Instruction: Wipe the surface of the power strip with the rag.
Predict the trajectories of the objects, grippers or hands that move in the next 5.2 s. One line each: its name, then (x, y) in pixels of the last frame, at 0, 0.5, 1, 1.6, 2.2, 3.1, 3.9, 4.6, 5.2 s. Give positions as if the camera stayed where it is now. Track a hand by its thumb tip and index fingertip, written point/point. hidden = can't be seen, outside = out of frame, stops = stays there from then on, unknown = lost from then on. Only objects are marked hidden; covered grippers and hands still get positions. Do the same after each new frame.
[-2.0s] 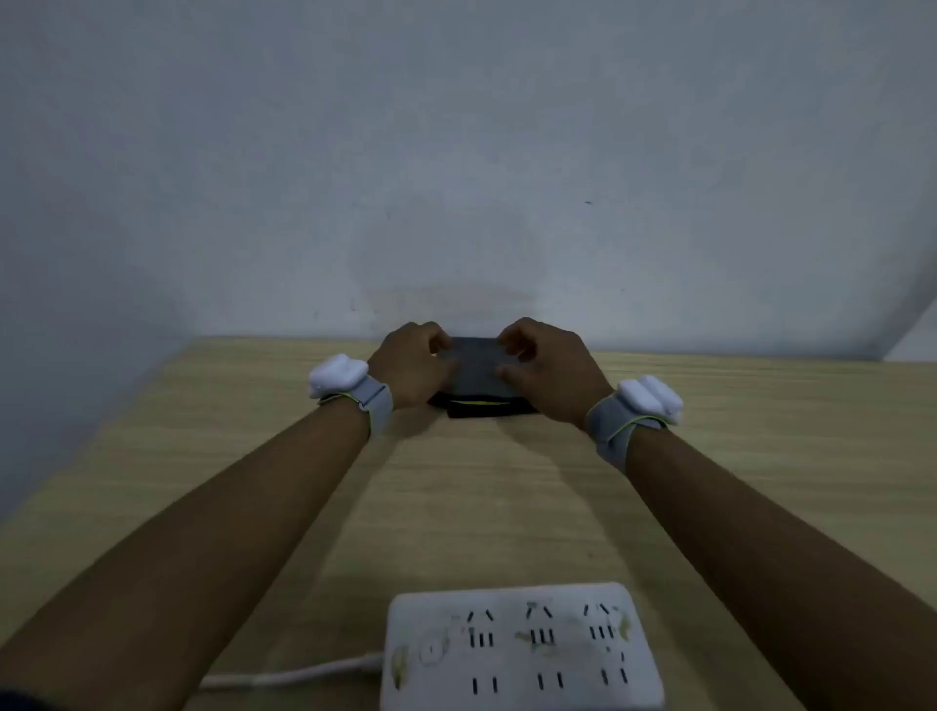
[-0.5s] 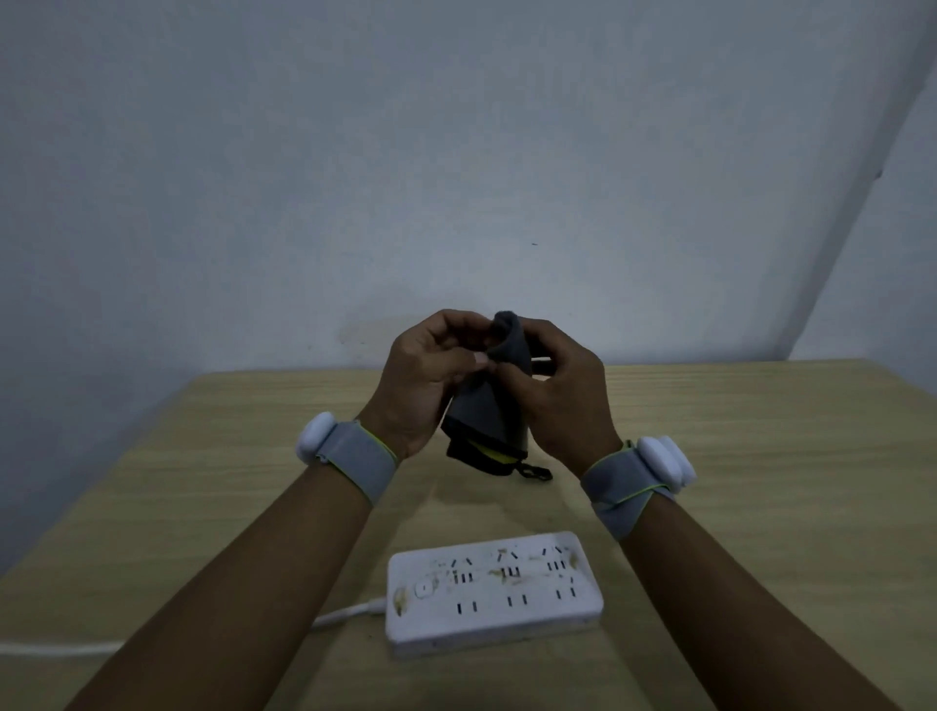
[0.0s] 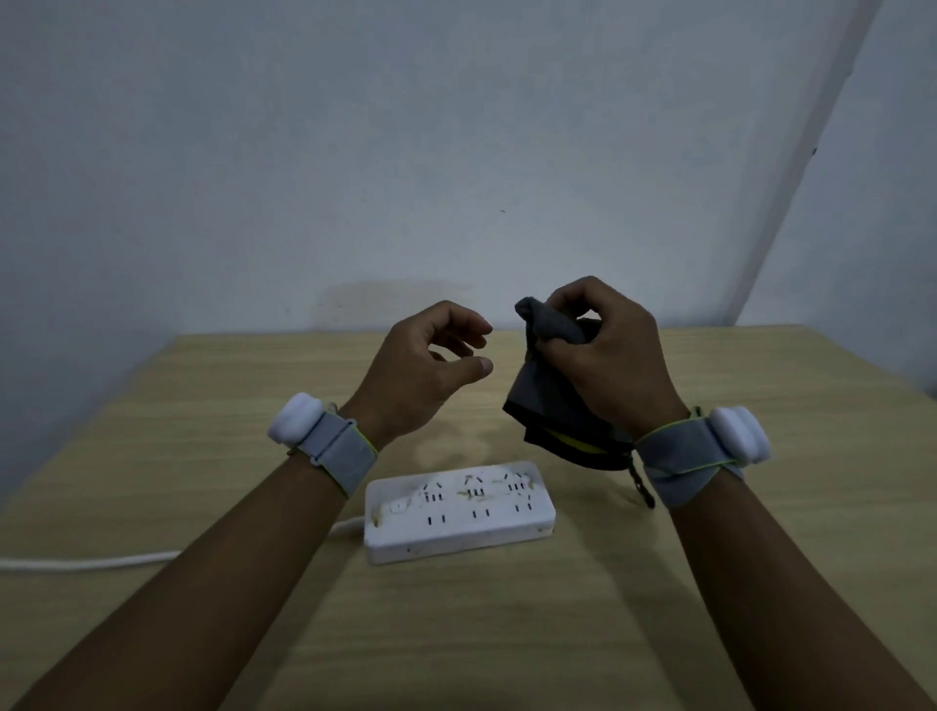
dark grey rag with yellow lining: (559, 393) (586, 500) (584, 510) (567, 500) (552, 490) (541, 476) (534, 474) (550, 497) (544, 488)
left hand: (487, 363)/(485, 334) (488, 488)/(479, 437) (446, 499)/(435, 444) (458, 547)/(444, 458) (455, 546)/(437, 456) (455, 535)/(438, 446) stops
right hand: (544, 335)/(546, 316) (580, 451)/(545, 452) (553, 477)/(548, 452) (547, 468)/(533, 438) (541, 469)/(522, 449) (531, 462)/(512, 445) (529, 460)/(507, 445) (535, 482)/(517, 465) (529, 474)/(512, 463)

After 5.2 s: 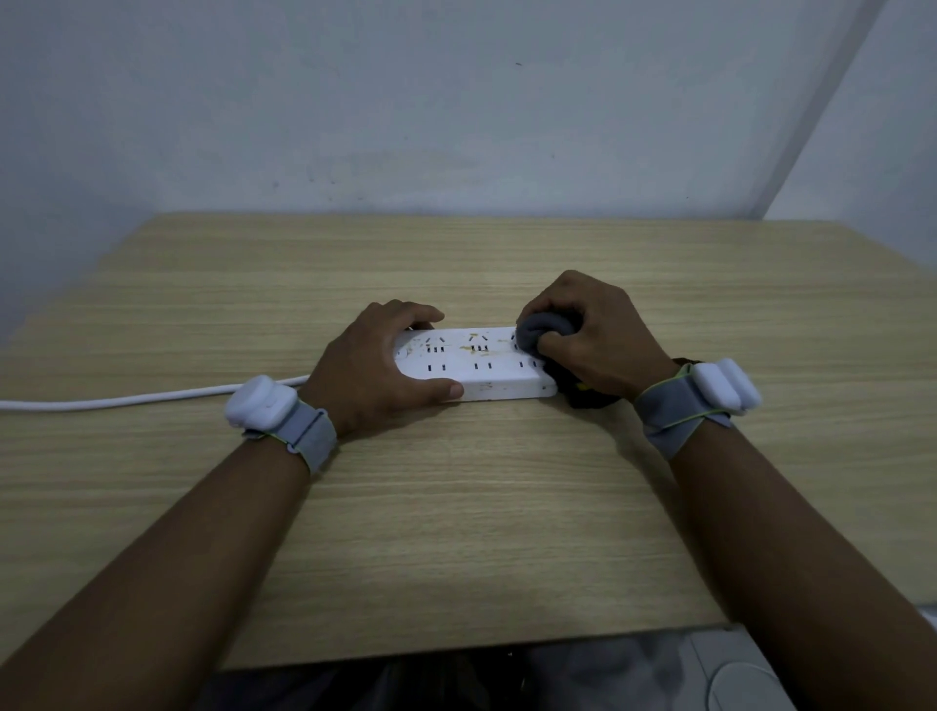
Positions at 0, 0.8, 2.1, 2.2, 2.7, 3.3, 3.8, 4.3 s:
dark grey rag with yellow lining: (556, 352) (552, 329) (496, 330) (498, 336) (510, 322) (543, 336) (545, 345) (533, 349)
left hand: (463, 388)/(445, 315) (434, 397)/(419, 316) (429, 395)/(412, 332) (429, 393)/(412, 332) (431, 395)/(416, 328) (468, 385)/(440, 330) stops
right hand: (541, 337)/(523, 327) (548, 313)/(529, 295) (493, 329)/(464, 314) (492, 333)/(461, 322) (503, 323)/(486, 306) (531, 335)/(518, 311) (532, 350)/(521, 331) (517, 345)/(519, 339)

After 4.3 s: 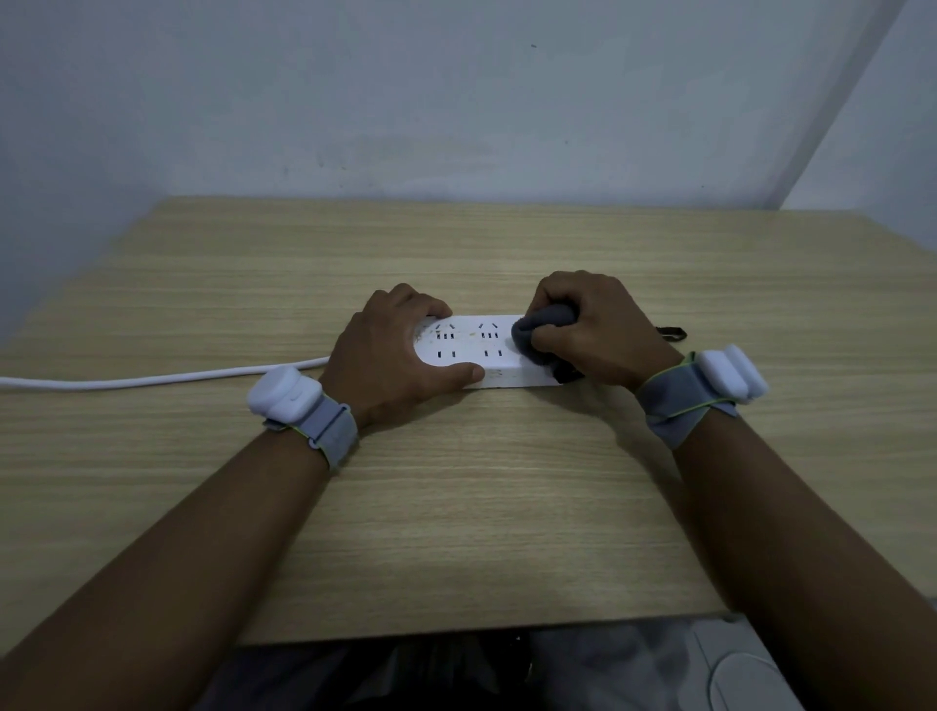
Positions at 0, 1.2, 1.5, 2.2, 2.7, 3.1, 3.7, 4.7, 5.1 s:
dark grey rag with yellow lining: (546, 336) (539, 316) (547, 326) (550, 337) (560, 323) (544, 329) (522, 319) (500, 319) (502, 324)
left hand: (481, 369)/(451, 318) (480, 369)/(450, 318) (481, 369)/(451, 318) (482, 370)/(450, 319) (483, 370)/(452, 317) (482, 370)/(452, 317) (479, 371)/(451, 315) (478, 372)/(449, 317) (466, 340)/(447, 306)
right hand: (529, 331)/(532, 325) (534, 311)/(516, 295) (535, 322)/(524, 313) (536, 332)/(540, 328) (549, 322)/(549, 316) (527, 326)/(526, 325) (520, 313)/(496, 301) (488, 316)/(472, 300) (489, 322)/(472, 309)

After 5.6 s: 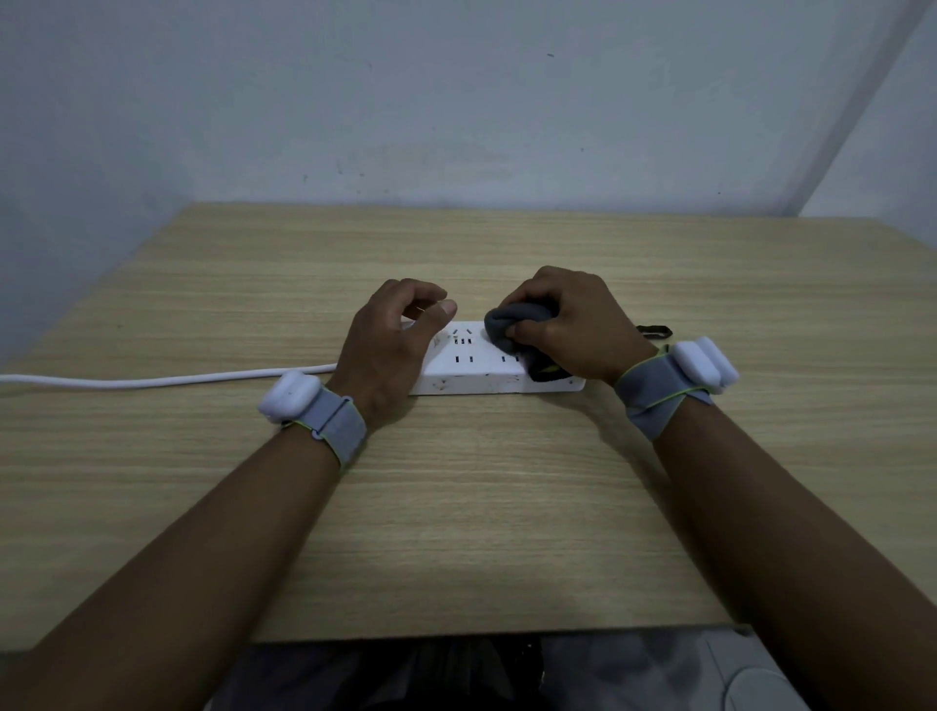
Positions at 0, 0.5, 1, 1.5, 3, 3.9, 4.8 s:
dark grey rag with yellow lining: (526, 333) (537, 338) (530, 320) (525, 329) (521, 339) (527, 345) (501, 323)
left hand: (445, 301)/(447, 300) (437, 298)/(440, 300) (440, 299)/(443, 304) (443, 302)/(442, 306) (447, 305)/(446, 310) (450, 306)/(447, 311) (417, 375)/(416, 317)
right hand: (512, 330)/(497, 315) (524, 341)/(504, 324) (520, 319)/(500, 294) (504, 327)/(494, 303) (499, 331)/(496, 320) (504, 341)/(502, 330) (482, 324)/(473, 307)

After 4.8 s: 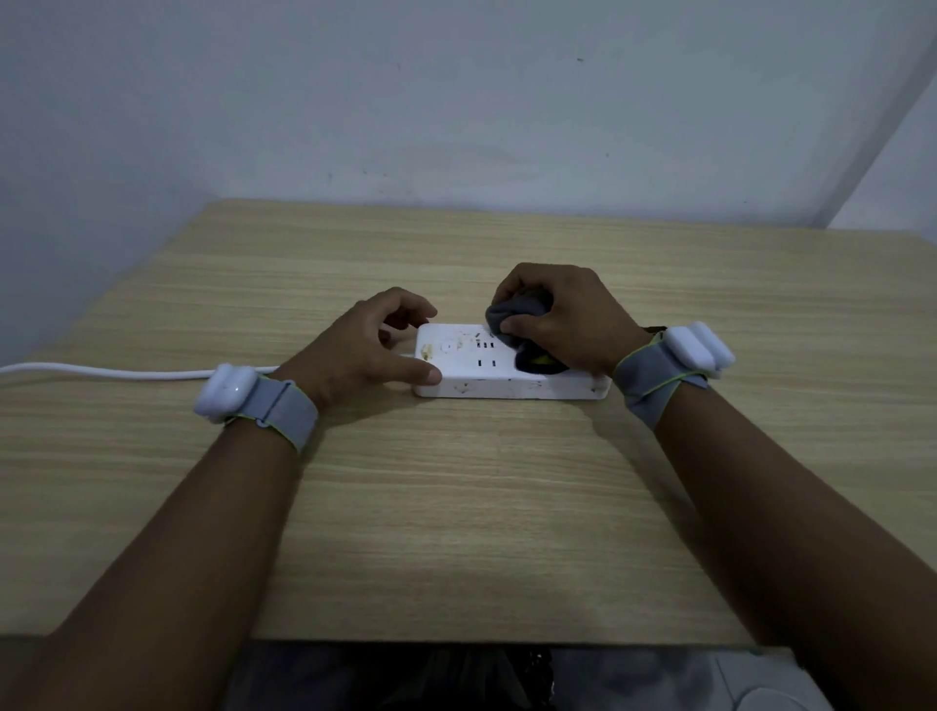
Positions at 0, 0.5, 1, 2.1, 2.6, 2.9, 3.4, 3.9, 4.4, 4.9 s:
dark grey rag with yellow lining: (526, 328) (510, 330) (501, 331) (511, 351) (508, 348) (521, 354) (515, 348) (484, 326) (454, 348) (452, 330)
left hand: (441, 378)/(440, 320) (451, 391)/(444, 312) (456, 382)/(446, 314) (463, 384)/(447, 325) (459, 381)/(445, 325) (461, 382)/(447, 321) (462, 381)/(448, 317) (450, 358)/(444, 307) (386, 287)/(413, 282) (388, 285)/(413, 286)
right hand: (507, 329)/(498, 311) (492, 325)/(484, 311) (484, 330)/(475, 315) (488, 352)/(480, 334) (487, 342)/(481, 327) (498, 355)/(490, 340) (493, 339)/(485, 325) (464, 322)/(459, 307) (428, 340)/(420, 328) (431, 322)/(429, 310)

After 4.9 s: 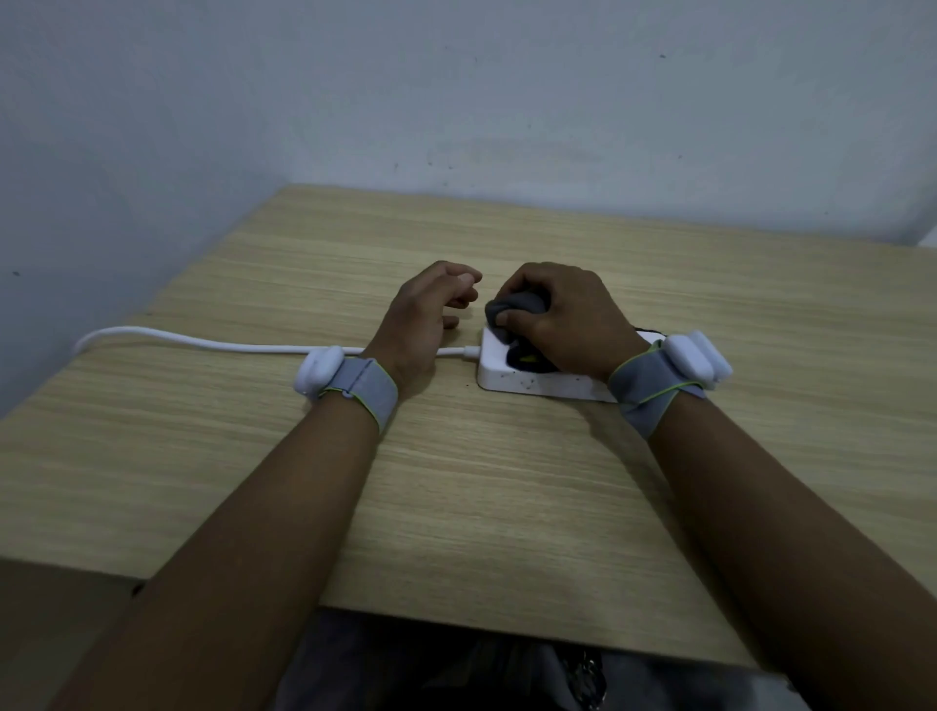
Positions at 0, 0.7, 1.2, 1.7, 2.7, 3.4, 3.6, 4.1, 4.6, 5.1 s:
dark grey rag with yellow lining: (520, 325) (524, 337) (543, 327) (525, 339) (615, 321) (600, 324) (558, 320) (516, 316) (478, 329) (477, 326)
left hand: (460, 277)/(483, 279) (464, 275)/(486, 281) (480, 289)/(490, 290) (489, 297)/(494, 299) (557, 352)/(554, 340) (550, 356)/(518, 297) (549, 357)/(506, 285) (467, 358)/(473, 304) (456, 359)/(466, 284) (478, 362)/(469, 280)
right hand: (500, 317)/(498, 304) (503, 332)/(496, 317) (518, 316)/(516, 297) (520, 323)/(505, 310) (618, 312)/(613, 303) (621, 317)/(591, 309) (573, 324)/(545, 305) (532, 325)/(504, 303) (512, 313)/(467, 317) (482, 315)/(460, 322)

